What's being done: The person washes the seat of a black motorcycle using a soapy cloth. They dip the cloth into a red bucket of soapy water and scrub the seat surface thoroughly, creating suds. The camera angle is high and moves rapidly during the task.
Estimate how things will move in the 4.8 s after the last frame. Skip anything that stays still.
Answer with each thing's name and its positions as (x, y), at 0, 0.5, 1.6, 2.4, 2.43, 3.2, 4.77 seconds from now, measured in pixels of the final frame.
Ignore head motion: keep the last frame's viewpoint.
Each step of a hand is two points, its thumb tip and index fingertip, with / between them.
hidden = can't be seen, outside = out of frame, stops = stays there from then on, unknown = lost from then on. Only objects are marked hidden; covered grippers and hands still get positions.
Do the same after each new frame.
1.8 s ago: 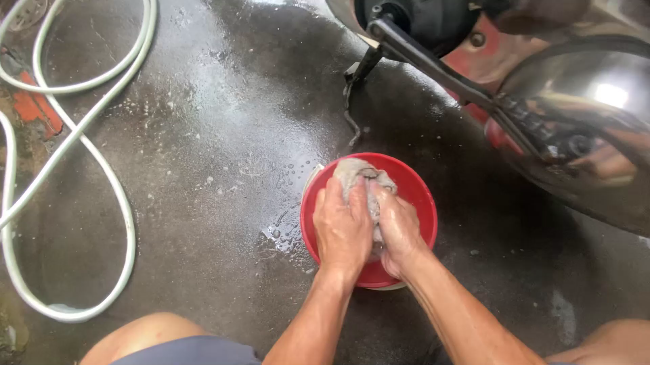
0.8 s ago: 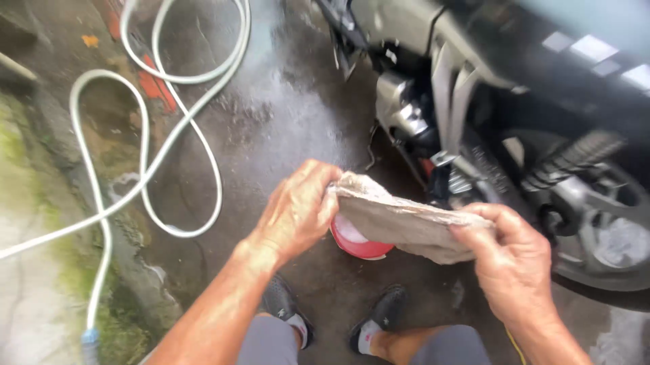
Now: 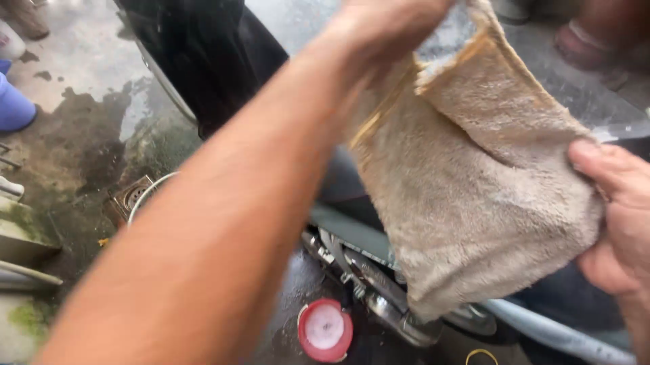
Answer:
beige wash cloth: (472, 182) (464, 193) (436, 62) (375, 143) (373, 145) (428, 39) (407, 204)
left hand: (418, 17)/(423, 7) (412, 141)/(376, 121) outside (282, 137)/(301, 122) (281, 138)/(298, 124) outside (321, 200)/(320, 195)
right hand: (573, 149)/(559, 149) (524, 153)/(517, 159) (577, 42)/(596, 35) (414, 236)/(431, 217) (414, 241)/(432, 218) (548, 104)/(561, 86) (489, 303)/(483, 298)

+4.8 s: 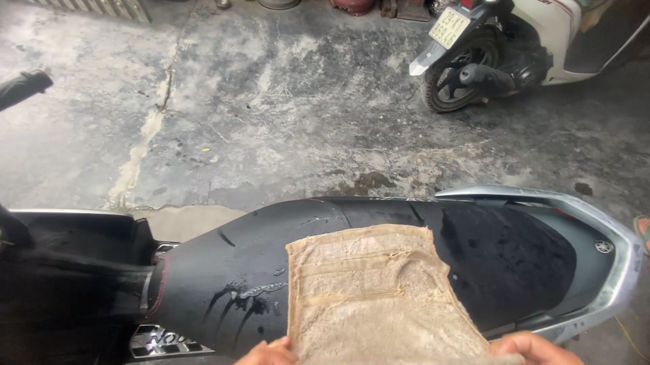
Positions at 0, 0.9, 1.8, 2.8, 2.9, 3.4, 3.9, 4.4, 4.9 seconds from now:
beige wash cloth: (374, 299) (372, 263) (310, 250) (312, 257) (296, 269) (372, 265) (454, 266) (507, 263) (524, 259)
left hand: (301, 362)/(293, 346) (354, 263)/(343, 233) (294, 220)/(335, 224) (263, 263)/(262, 238) (259, 273)/(259, 244) (268, 289)/(260, 247) (321, 325)/(306, 258) (360, 317)/(337, 247) (351, 328)/(331, 250)
right hand: (503, 358)/(495, 352) (401, 252)/(439, 235) (282, 253)/(304, 219) (267, 287)/(287, 236) (252, 287)/(269, 242) (326, 257)/(358, 232) (429, 246)/(475, 250) (476, 250)/(543, 246) (487, 260)/(505, 236)

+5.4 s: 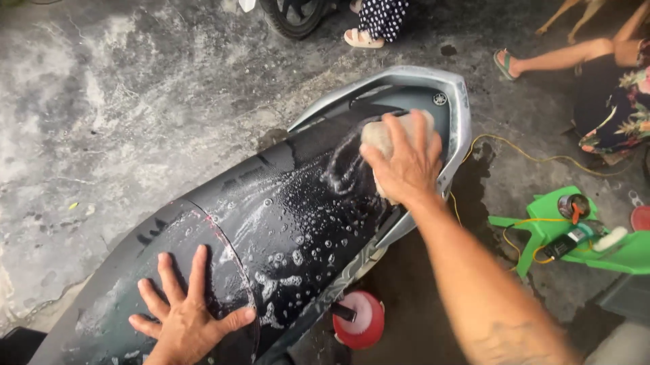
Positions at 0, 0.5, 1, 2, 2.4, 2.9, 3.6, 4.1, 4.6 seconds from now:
beige wash cloth: (394, 145) (290, 256) (319, 263) (295, 268) (339, 176) (182, 216) (361, 181) (376, 161) (256, 243)
left hand: (258, 315)/(203, 255) (240, 331)/(201, 268) (230, 353)/(191, 278) (235, 357)/(182, 281) (164, 312)/(181, 283) (167, 315)/(179, 286) (237, 364)/(189, 288) (230, 363)/(195, 314) (257, 260)/(245, 227)
right hand: (363, 159)/(379, 126) (252, 297)/(255, 245) (311, 258)/(363, 250) (280, 257)/(330, 236) (307, 177)/(333, 155) (149, 240)/(164, 228) (309, 190)/(332, 170) (344, 160)/(357, 129) (248, 249)/(244, 222)

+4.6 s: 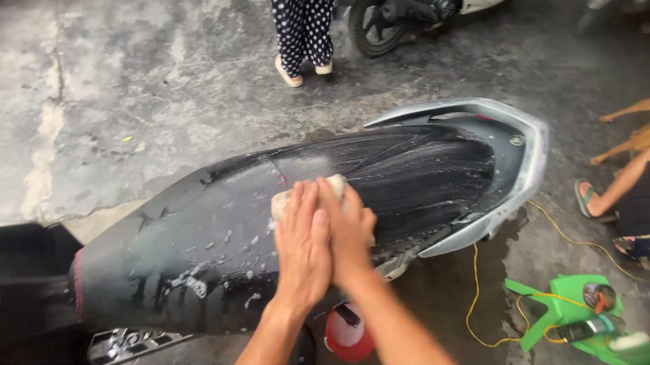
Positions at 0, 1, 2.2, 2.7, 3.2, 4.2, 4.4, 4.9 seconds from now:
beige wash cloth: (315, 206) (299, 164) (80, 263) (80, 286) (125, 308) (67, 302) (120, 313) (188, 323)
left hand: (317, 219)/(309, 188) (335, 155)/(325, 135) (65, 235)/(85, 245) (64, 270)/(44, 272) (134, 294)/(79, 327) (61, 292)/(32, 310) (125, 294)/(76, 326) (198, 307)/(157, 341)
right hand: (305, 210)/(307, 185) (382, 188)/(394, 162) unknown

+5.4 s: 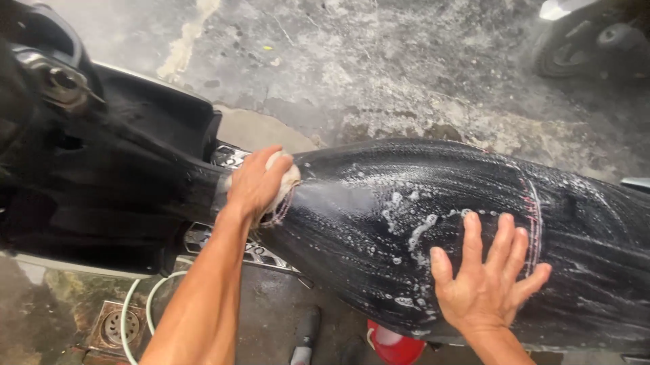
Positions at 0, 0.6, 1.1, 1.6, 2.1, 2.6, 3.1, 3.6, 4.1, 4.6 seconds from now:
beige wash cloth: (276, 182) (387, 269) (549, 301) (615, 326) (585, 339) (594, 347) (530, 341) (605, 346) (553, 341) (590, 332)
left hand: (286, 158)/(283, 146) (443, 293)/(428, 250) outside/(614, 275) outside/(638, 269) (482, 334)/(496, 229) (461, 349)/(497, 232) (462, 347)/(498, 230) (459, 341)/(497, 227) (470, 353)/(517, 247) (470, 339)/(529, 277)
right hand: (436, 251)/(473, 215) (444, 255)/(476, 222) (601, 364)/(635, 342) (578, 294)/outside (591, 326)/outside (629, 354)/outside (552, 338)/outside outside (550, 324)/outside (602, 328)/(647, 363)

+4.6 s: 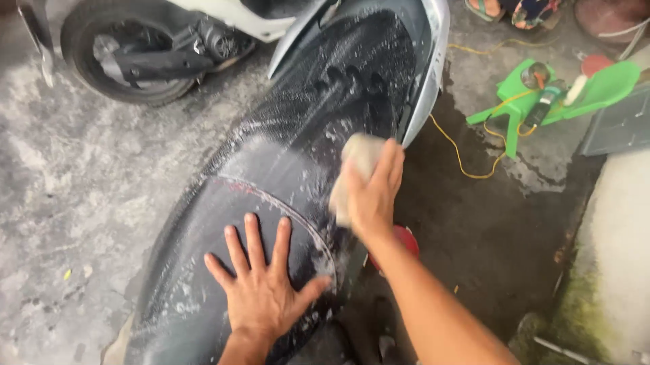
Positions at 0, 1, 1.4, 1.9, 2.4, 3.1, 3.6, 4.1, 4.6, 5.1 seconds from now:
beige wash cloth: (359, 174) (370, 94) (352, 59) (330, 59) (357, 97) (347, 184) (355, 210) (386, 168) (389, 181) (376, 222)
left hand: (327, 282)/(282, 222) (284, 222)/(243, 212) (285, 223)/(246, 207) (288, 220)/(248, 206) (290, 216)/(250, 203) (286, 223)/(248, 207) (321, 248)/(270, 207) (328, 291)/(268, 207) stops
right hand: (354, 167)/(393, 143) (355, 88)/(391, 56) (315, 55)/(331, 24) (317, 75)/(316, 74) (340, 88)/(352, 52) (332, 191)/(350, 150) (358, 195)/(387, 175) (392, 160)/(405, 143) (396, 170)/(413, 158) (379, 210)/(398, 199)

